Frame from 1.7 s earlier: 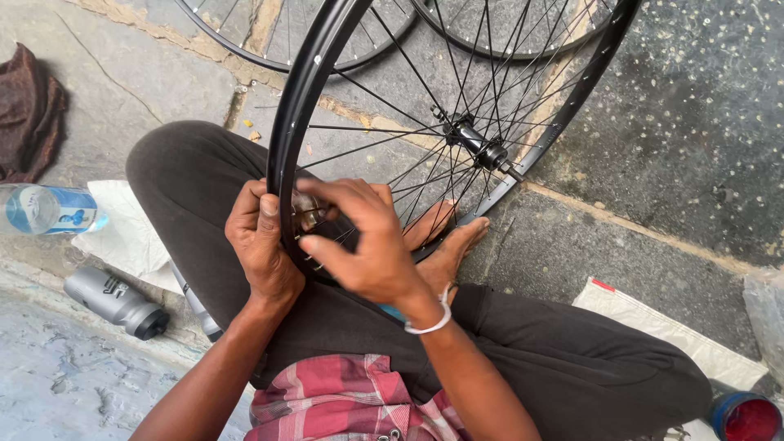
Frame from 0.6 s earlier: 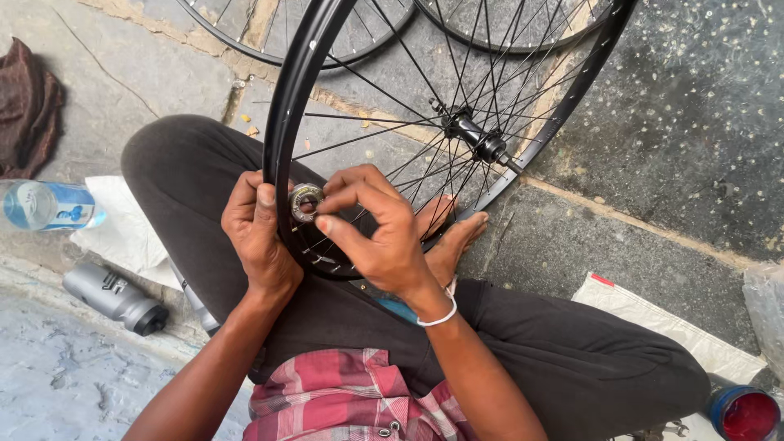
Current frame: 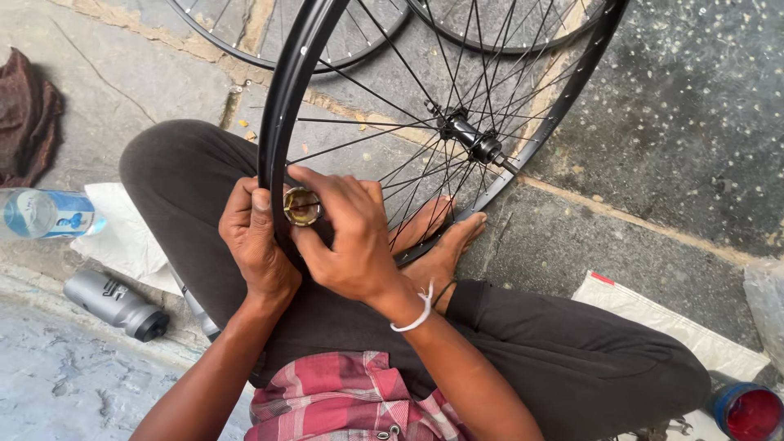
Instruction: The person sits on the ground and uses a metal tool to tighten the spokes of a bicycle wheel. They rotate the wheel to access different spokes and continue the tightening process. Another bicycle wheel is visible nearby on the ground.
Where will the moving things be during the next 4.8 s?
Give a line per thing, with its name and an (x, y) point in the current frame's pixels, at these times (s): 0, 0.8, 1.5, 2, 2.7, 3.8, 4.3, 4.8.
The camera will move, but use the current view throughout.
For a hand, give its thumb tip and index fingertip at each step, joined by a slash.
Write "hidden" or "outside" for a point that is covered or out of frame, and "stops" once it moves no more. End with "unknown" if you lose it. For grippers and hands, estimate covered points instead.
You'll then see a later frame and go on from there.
black spoked bicycle wheel: (469, 135) (456, 141) (466, 147) (466, 144) (426, 124) (286, 219) (321, 149) (409, 89)
round metal spoke wrench: (301, 206) (322, 187) (295, 186) (298, 176) (354, 188) (336, 13) (454, 144) (474, 219)
left hand: (257, 192)/(274, 194) (250, 156)/(267, 186) (251, 179)/(277, 200) (243, 158)/(269, 170) (199, 155)/(270, 181) (153, 227)/(305, 203) (228, 173)/(254, 138) (205, 92)/(244, 106)
right hand: (303, 229)/(299, 176) (315, 209)/(329, 191) (301, 228)/(290, 154) (295, 201)/(301, 173) (355, 214)/(368, 189) (322, 73)/(356, 36) (430, 191)/(454, 139) (485, 222)/(473, 221)

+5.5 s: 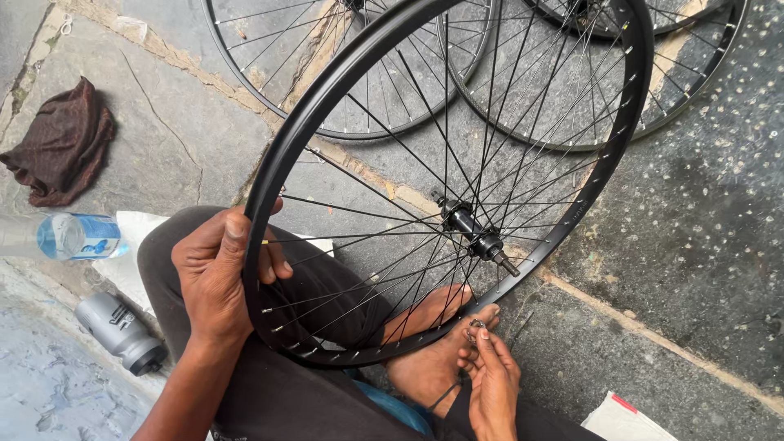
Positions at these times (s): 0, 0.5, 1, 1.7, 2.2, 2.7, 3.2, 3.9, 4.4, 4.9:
black spoked bicycle wheel: (470, 228) (482, 233) (491, 247) (509, 266) (514, 266) (510, 272) (504, 281) (514, 305) (523, 306) (522, 317)
round metal spoke wrench: (475, 330) (475, 330) (504, 330) (601, 248) (603, 248) (594, 253) (593, 261) (585, 268) (606, 279) (580, 282)
left hand: (237, 220)/(276, 207) (233, 220)/(273, 210) (220, 223)/(300, 216) (297, 268)/(332, 259) (303, 275)/(335, 265) (293, 290)/(334, 274) (262, 347)/(300, 317) (193, 276)/(272, 287) (311, 404)/(314, 367) (123, 418)/(222, 253)
right hand: (484, 335)/(472, 330) (484, 335)/(472, 330) (514, 333)/(500, 329) (628, 260)/(600, 246) (626, 263)/(599, 250) (625, 269)/(596, 255) (628, 281)/(596, 262) (603, 283)/(577, 270) (628, 301)/(598, 284) (615, 296)/(588, 289)

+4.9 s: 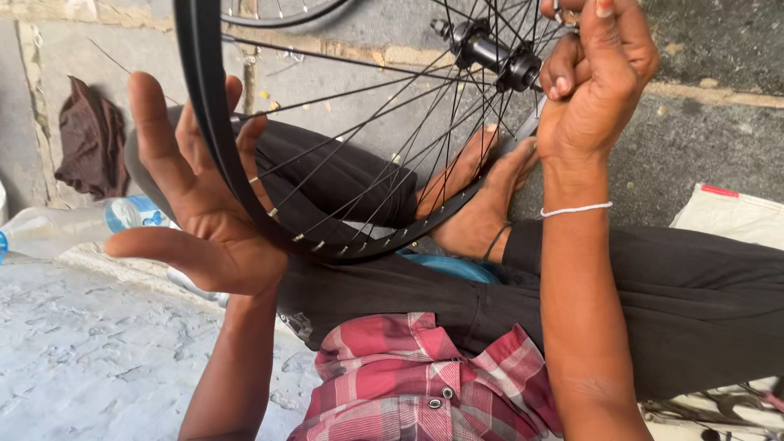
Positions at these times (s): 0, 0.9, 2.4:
black spoked bicycle wheel: (490, 54) (485, 25) (468, 30)
round metal spoke wrench: (568, 12) (398, 161) (272, 160)
left hand: (120, 264)/(156, 114) (341, 211)/(259, 154) (224, 175)/(261, 172)
right hand: (614, 4)/(580, 17) (385, 179)/(400, 161) (295, 190)/(292, 175)

